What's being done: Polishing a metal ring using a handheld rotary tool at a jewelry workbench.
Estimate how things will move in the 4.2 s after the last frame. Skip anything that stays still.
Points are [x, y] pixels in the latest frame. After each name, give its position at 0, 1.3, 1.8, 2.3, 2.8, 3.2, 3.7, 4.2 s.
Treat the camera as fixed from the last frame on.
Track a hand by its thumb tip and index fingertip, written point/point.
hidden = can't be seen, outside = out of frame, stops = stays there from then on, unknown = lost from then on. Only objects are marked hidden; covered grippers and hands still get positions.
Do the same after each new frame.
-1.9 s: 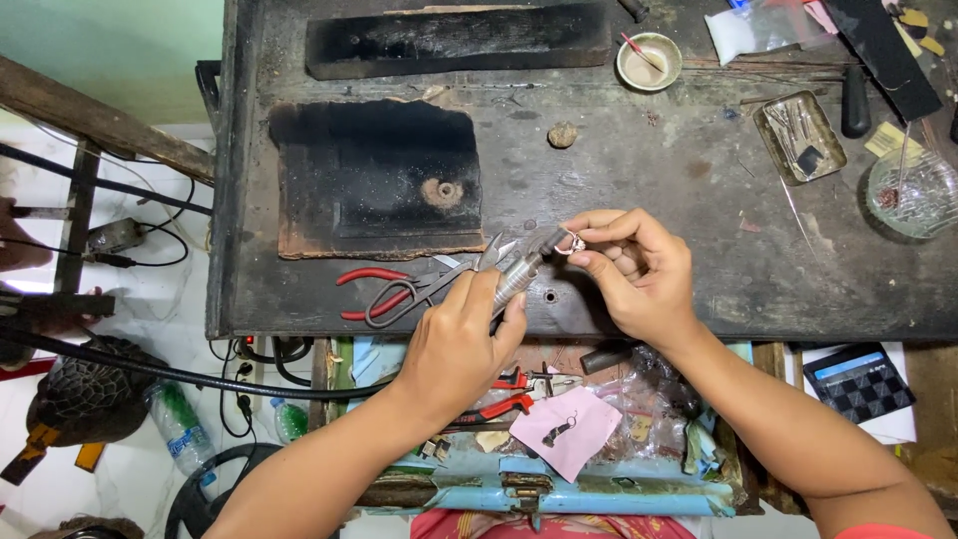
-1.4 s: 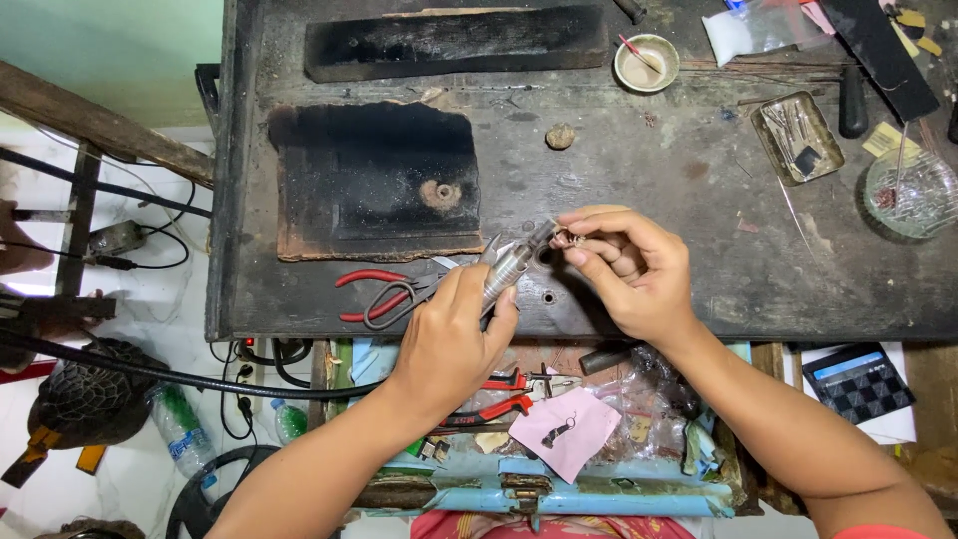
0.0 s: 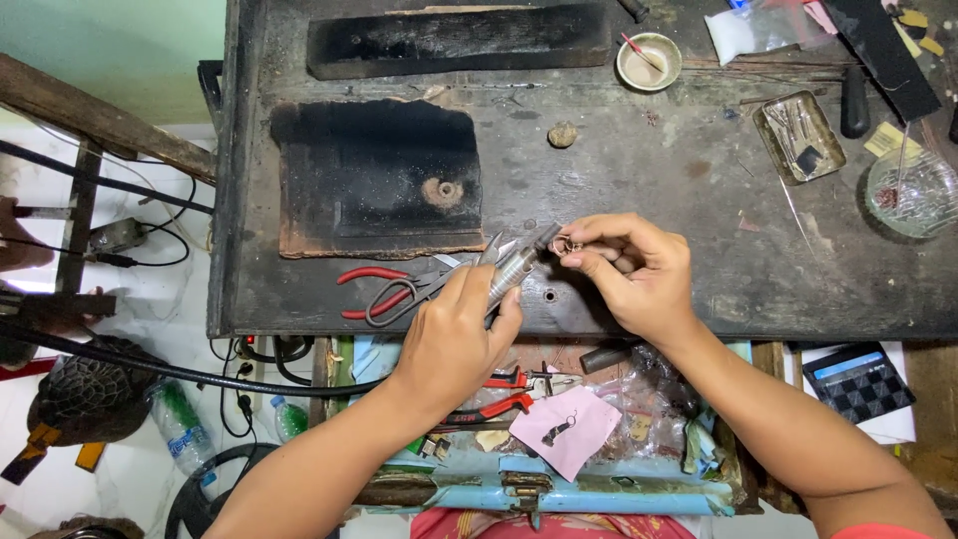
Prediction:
ornate metal ring: [566, 246] [567, 237] [569, 240] [567, 239] [569, 239] [568, 237] [582, 234] [585, 233]
right hand: [562, 250]/[573, 239] [566, 244]/[575, 240] [565, 249]/[577, 242] [567, 244]/[575, 243] [567, 244]/[573, 244] [567, 243]/[578, 238] [574, 241]/[588, 220] [588, 237]/[593, 216]

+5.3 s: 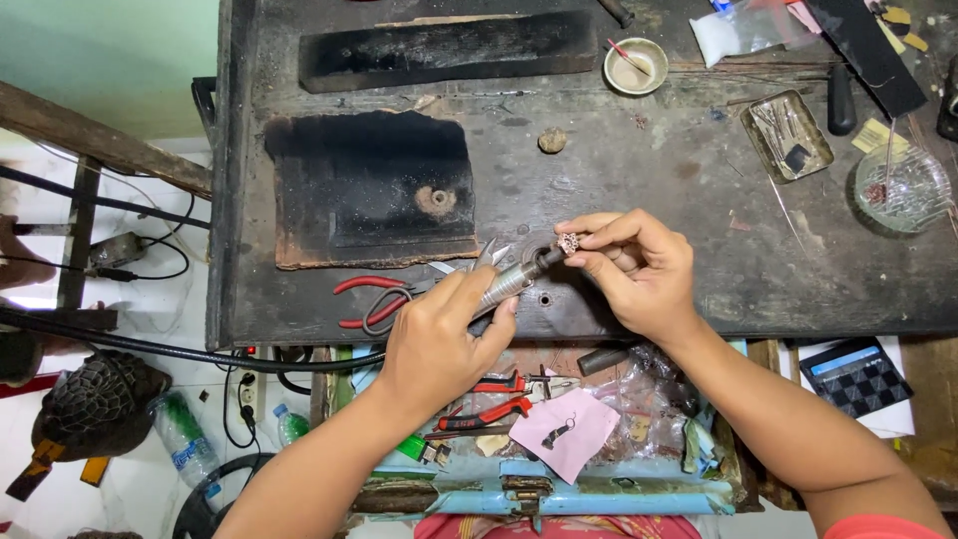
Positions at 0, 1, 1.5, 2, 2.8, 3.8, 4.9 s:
right hand: [573, 252]/[590, 245] [572, 253]/[586, 246] [571, 256]/[585, 250] [568, 253]/[578, 222] [566, 253]/[583, 244] stops

